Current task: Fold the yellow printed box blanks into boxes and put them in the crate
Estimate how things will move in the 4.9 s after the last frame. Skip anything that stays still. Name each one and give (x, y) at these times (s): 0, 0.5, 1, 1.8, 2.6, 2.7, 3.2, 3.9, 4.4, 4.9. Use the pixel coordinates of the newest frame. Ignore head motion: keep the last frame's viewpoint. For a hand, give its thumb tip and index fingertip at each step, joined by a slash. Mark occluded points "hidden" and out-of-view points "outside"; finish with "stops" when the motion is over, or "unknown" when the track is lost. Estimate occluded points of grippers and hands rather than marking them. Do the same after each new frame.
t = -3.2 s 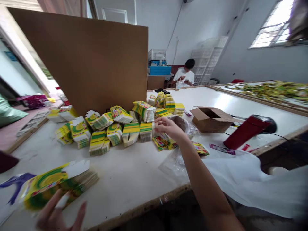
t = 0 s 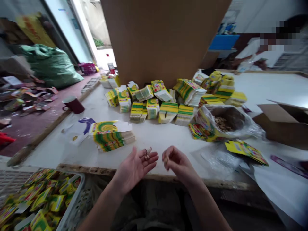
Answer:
yellow printed box blank: hidden hidden hidden (106, 127) (89, 178) (99, 170) (102, 171) (117, 186) (112, 180) (110, 180)
right hand: (164, 161)/(165, 159) (202, 176)/(199, 176) (171, 195)/(175, 214) (112, 131)/(110, 125) (97, 190)/(103, 177) (103, 179)/(107, 173) (119, 170)/(114, 172) (111, 179)/(107, 166) (116, 189)/(107, 171) (114, 185)/(109, 183)

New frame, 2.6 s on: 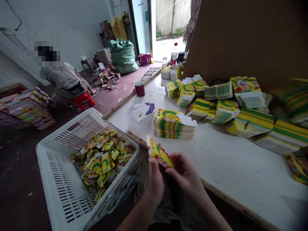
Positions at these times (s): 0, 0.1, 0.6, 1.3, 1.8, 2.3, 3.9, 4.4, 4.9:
stack of yellow box blanks: (173, 126) (173, 126) (173, 126) (173, 126) (173, 126) (173, 126) (172, 125) (188, 149) (185, 149)
yellow printed box blank: (160, 155) (168, 152) (171, 154) (182, 176) (173, 166) (172, 166) hidden hidden hidden
left hand: (152, 154)/(161, 148) (157, 152)/(162, 148) (158, 152)/(157, 142) (177, 186)/(181, 166) (174, 174)/(169, 155) (173, 175)/(169, 151) (154, 108)/(159, 113) (174, 134)/(172, 132) (158, 135)/(156, 132)
right hand: (166, 168)/(169, 160) (172, 162)/(173, 158) (186, 162)/(180, 161) (185, 167)/(172, 152) (176, 176)/(172, 156) (177, 173)/(171, 167) unknown

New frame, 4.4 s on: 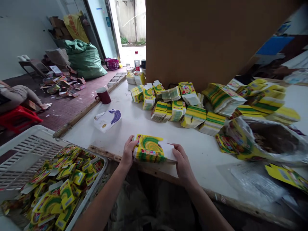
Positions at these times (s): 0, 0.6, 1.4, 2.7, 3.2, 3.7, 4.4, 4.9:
yellow printed box blank: hidden (153, 144) (132, 178) (149, 186) (149, 183) hidden hidden hidden
yellow printed box blank: hidden hidden hidden hidden hidden (151, 143) (150, 145) (106, 183)
left hand: (137, 140)/(136, 138) (117, 145)/(117, 143) unknown
right hand: (173, 148)/(168, 146) (160, 155)/(160, 148) (142, 195)/(142, 181) (156, 186)/(145, 170) (154, 196)/(147, 184) (163, 155)/(163, 146) (161, 152)/(163, 143) unknown

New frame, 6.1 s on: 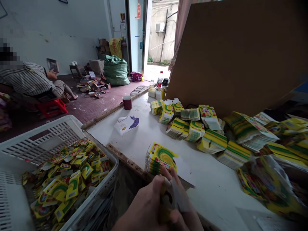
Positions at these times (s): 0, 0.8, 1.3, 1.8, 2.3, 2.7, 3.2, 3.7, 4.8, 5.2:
yellow printed box blank: (169, 200) (160, 189) hidden hidden hidden hidden hidden hidden hidden hidden
yellow printed box blank: hidden hidden (166, 156) (168, 156) (145, 186) (161, 201) (173, 218) (168, 197) hidden hidden
yellow printed box blank: hidden hidden hidden hidden hidden hidden hidden hidden (166, 156) (170, 162)
left hand: (173, 215)/(175, 189) (159, 204)/(158, 176) (108, 167)/(121, 157) (131, 172)/(135, 162) unknown

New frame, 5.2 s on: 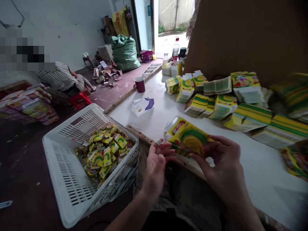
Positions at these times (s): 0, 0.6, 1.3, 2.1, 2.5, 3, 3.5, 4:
yellow printed box blank: (190, 137) (179, 156) (192, 175) (181, 171) (180, 165) hidden hidden hidden
yellow printed box blank: hidden hidden hidden hidden hidden (186, 131) (160, 163) (178, 182)
left hand: (162, 154)/(164, 141) (174, 162)/(175, 153) (196, 197)/(186, 157) (179, 181)/(178, 159) (181, 175)/(171, 149) (140, 145)/(151, 136) (149, 166)/(173, 153) (165, 172)/(174, 146)
right hand: (191, 153)/(204, 137) (189, 172)/(186, 162) unknown

